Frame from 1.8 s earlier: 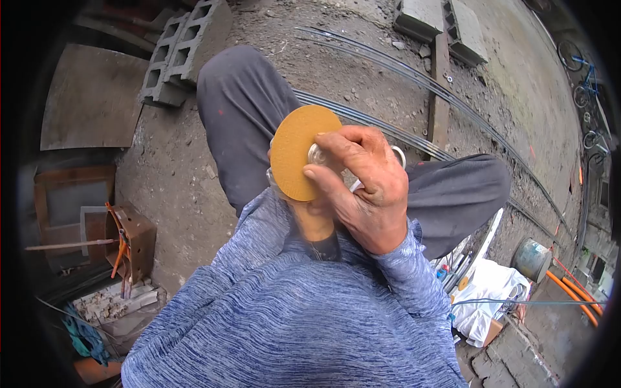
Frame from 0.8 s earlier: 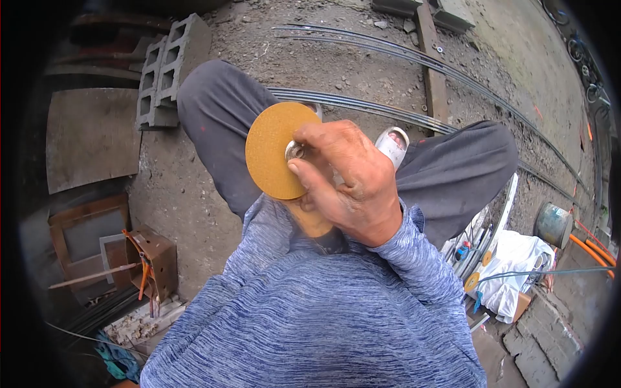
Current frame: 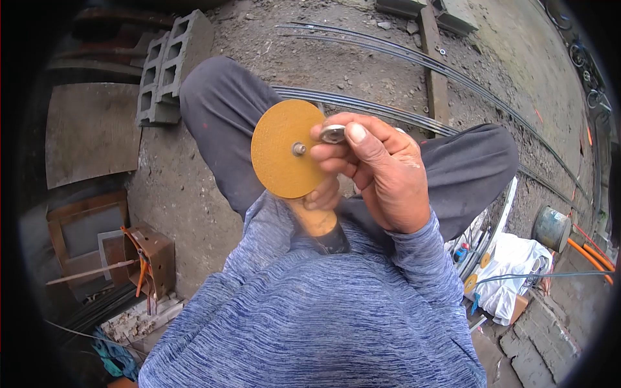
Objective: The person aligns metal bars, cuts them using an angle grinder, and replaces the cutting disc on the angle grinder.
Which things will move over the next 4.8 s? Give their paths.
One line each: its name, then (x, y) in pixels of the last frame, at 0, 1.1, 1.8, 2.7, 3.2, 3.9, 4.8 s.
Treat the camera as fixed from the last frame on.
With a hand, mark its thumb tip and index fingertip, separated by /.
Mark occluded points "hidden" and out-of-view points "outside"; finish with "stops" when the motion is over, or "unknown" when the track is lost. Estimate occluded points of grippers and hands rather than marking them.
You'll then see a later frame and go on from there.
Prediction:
silver flange nut: (334, 134) (304, 148) (303, 148) (305, 149) (305, 149) (303, 150) (311, 145)
left hand: (282, 151)/(321, 143) (284, 145)/(326, 137) (282, 147)/(327, 138) (284, 148)/(329, 138) (283, 150)/(329, 139) (281, 150)/(328, 138) (271, 156)/(316, 140)
right hand: (348, 130)/(330, 125) (304, 166)/(310, 135) (297, 165)/(315, 135) (297, 172)/(327, 146) (299, 179)/(326, 144) (310, 188)/(324, 145) (325, 191)/(335, 138)

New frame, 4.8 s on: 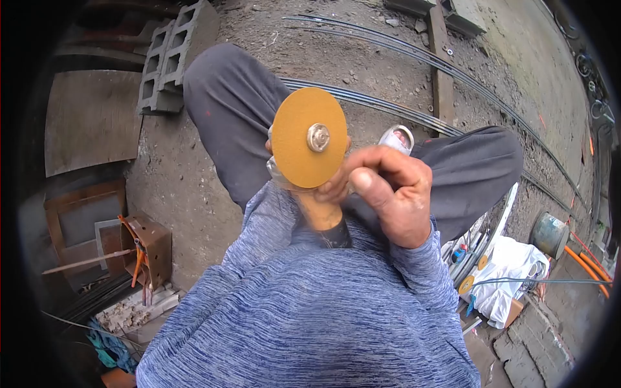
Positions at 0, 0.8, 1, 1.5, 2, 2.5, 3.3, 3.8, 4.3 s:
orange angle grinder: (314, 197) (315, 182) (315, 181) (314, 181) (325, 175) (325, 175) (325, 173) (325, 179) (323, 179)
yellow cutting disc: (309, 138) (337, 127) (339, 126) (343, 126) (359, 119) (352, 122) (350, 120) (357, 133) (357, 128)
silver flange nut: (318, 138) (336, 127) (345, 126) (350, 126) hidden hidden (355, 122) hidden hidden
left hand: (276, 148)/(324, 133) (273, 135)/(335, 115) (276, 135)/(340, 133) (280, 134)/(345, 133) (295, 124)/(350, 128) (290, 127)/(350, 133) (288, 131)/(348, 131) (286, 139)/(344, 127) (296, 139)/(346, 134)
right hand: (333, 185)/(345, 131) (346, 178)/(348, 142) (350, 170)/(356, 126) (353, 176)/(353, 132) (370, 151)/(367, 114) (365, 135)/(361, 111) (362, 156)/(374, 92) (334, 178)/(342, 83) (338, 176)/(340, 80)

